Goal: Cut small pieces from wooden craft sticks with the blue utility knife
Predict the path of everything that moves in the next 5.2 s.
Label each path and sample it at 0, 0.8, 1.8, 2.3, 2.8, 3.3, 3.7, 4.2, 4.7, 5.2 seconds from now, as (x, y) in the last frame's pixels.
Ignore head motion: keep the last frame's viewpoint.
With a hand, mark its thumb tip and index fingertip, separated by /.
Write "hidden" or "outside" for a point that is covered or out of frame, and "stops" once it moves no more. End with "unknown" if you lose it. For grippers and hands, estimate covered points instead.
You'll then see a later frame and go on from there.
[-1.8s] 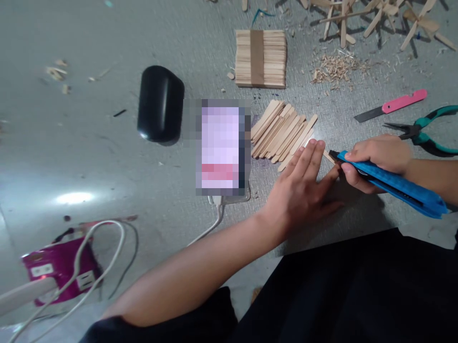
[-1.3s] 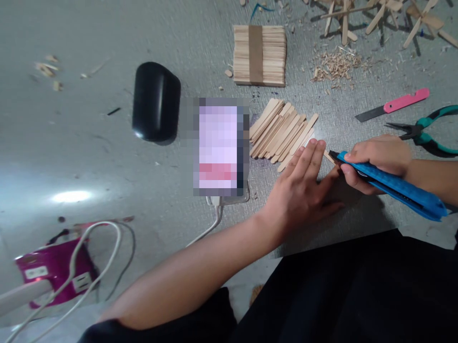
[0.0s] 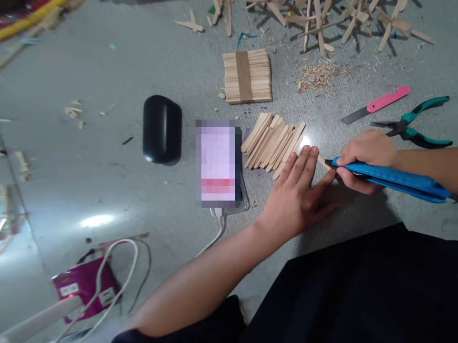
blue utility knife: (389, 178) (391, 162) (383, 168) (385, 171) (383, 187) (383, 181) (385, 159) (378, 151) (374, 159) (379, 174)
left hand: (334, 205)/(334, 170) (330, 197)/(329, 176) (327, 190)/(324, 181) (328, 190)/(323, 182) (332, 194)/(323, 185) (333, 194)/(323, 185) (332, 191)/(321, 184) (325, 187)/(318, 181) (328, 183)/(318, 180) (328, 187)/(321, 183)
right hand: (338, 171)/(336, 168) (341, 162)/(341, 159) (336, 172)/(334, 166) (338, 173)/(340, 169) (336, 177)/(343, 177) (335, 175)/(346, 176) (334, 163)/(342, 161) (331, 158)/(341, 154) (332, 163)/(340, 158) (336, 168)/(340, 167)

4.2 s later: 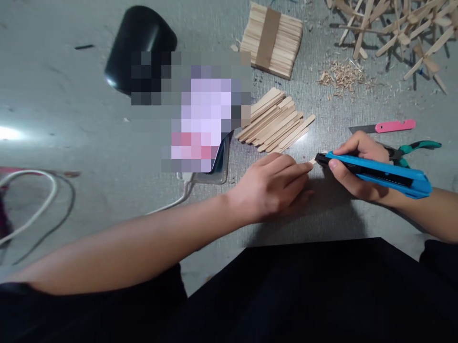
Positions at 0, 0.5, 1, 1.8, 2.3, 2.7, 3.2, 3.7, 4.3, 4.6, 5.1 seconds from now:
blue utility knife: (374, 172) (368, 178) (367, 194) (373, 195) (373, 201) (370, 199) (374, 208) (366, 210) stops
single wooden craft stick: (315, 161) (316, 160) (321, 161) (323, 163) (315, 180) stops
left hand: (312, 190)/(306, 181) (317, 186)/(307, 180) (315, 190)/(309, 184) (312, 186)/(312, 179) (316, 201)/(320, 170) (312, 197)/(327, 170) stops
right hand: (328, 164)/(339, 163) (327, 169)/(337, 166) (329, 174)/(334, 175) (333, 178)/(339, 183) (332, 194)/(335, 191) (330, 195)/(332, 191) (335, 197)/(340, 200) (328, 201)/(334, 202) stops

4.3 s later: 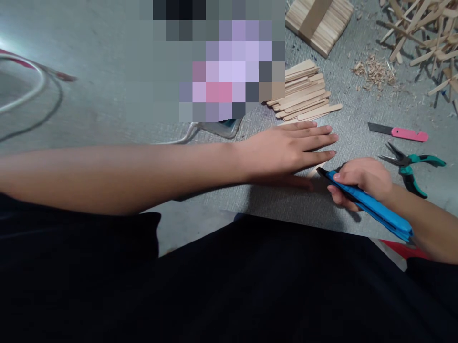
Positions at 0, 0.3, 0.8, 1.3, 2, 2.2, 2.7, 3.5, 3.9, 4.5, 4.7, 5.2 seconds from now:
blue utility knife: (366, 202) (366, 202) (366, 202) (367, 215) (365, 215) (366, 212) (366, 211) (364, 217) (367, 203) (368, 210) (373, 202) (382, 197)
single wooden craft stick: (316, 170) (316, 169) (316, 169) (320, 171) (317, 171) (317, 171) (317, 171) (316, 170) (315, 170) (320, 158) (322, 156) (328, 156)
left hand: (311, 184)/(333, 160) (311, 184)/(334, 160) (312, 183)/(333, 160) (316, 187)/(333, 160) (316, 181)/(333, 159) (315, 182)/(334, 161) (316, 183)/(333, 159) (313, 185)/(333, 160) (310, 184)/(333, 160) (317, 163)/(312, 152) (315, 183)/(307, 164) (308, 211)/(329, 173)
right hand: (329, 188)/(336, 190) (330, 189)/(337, 190) (329, 189)/(336, 189) (326, 186)/(334, 195) (332, 190)/(337, 198) (332, 189)/(335, 196) (331, 188)/(336, 195) (325, 188)/(335, 196) (333, 186)/(338, 190) (335, 189)/(340, 192) (337, 181)/(340, 184) (339, 177)/(343, 176)

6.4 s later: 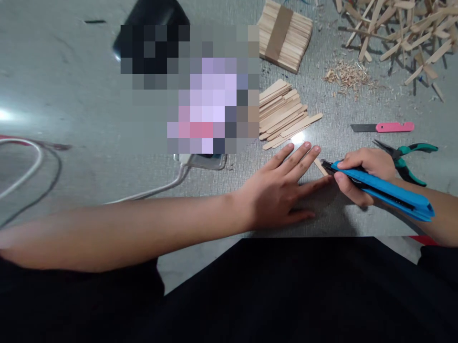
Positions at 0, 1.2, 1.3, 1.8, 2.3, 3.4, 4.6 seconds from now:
blue utility knife: (379, 191) (375, 198) (373, 200) (373, 198) (379, 196) (391, 178) (378, 200)
right hand: (336, 177)/(339, 174) (331, 177)/(339, 183) (330, 179)/(338, 184) (331, 180)/(335, 179) (334, 180)/(337, 179) (344, 170)/(354, 163) (333, 178)/(346, 186)

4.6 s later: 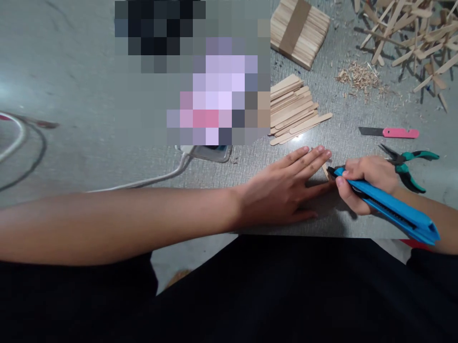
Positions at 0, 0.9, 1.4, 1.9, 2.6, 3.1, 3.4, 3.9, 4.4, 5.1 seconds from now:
blue utility knife: (384, 203) (378, 213) (383, 209) (383, 207) (382, 208) (380, 210) (381, 210) (386, 201) (393, 167) (388, 195)
right hand: (339, 178)/(352, 187) (342, 190)/(353, 198) (341, 185)/(349, 189) (340, 185)/(350, 188) (341, 183)/(349, 189) (340, 186)/(349, 191) (341, 186)/(349, 192) (339, 176)/(351, 183) (338, 162)/(350, 165) (340, 176)/(348, 177)

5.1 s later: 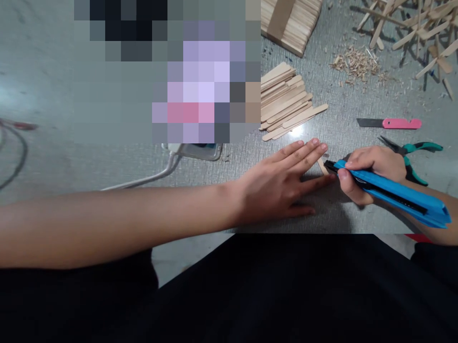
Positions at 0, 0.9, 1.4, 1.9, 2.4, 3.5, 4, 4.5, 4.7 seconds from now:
blue utility knife: (389, 191) (384, 200) (384, 207) (382, 207) (381, 206) (379, 203) (398, 211) (384, 205) (380, 203)
right hand: (337, 172)/(346, 173) (335, 175)/(350, 187) (338, 180)/(344, 186) unknown

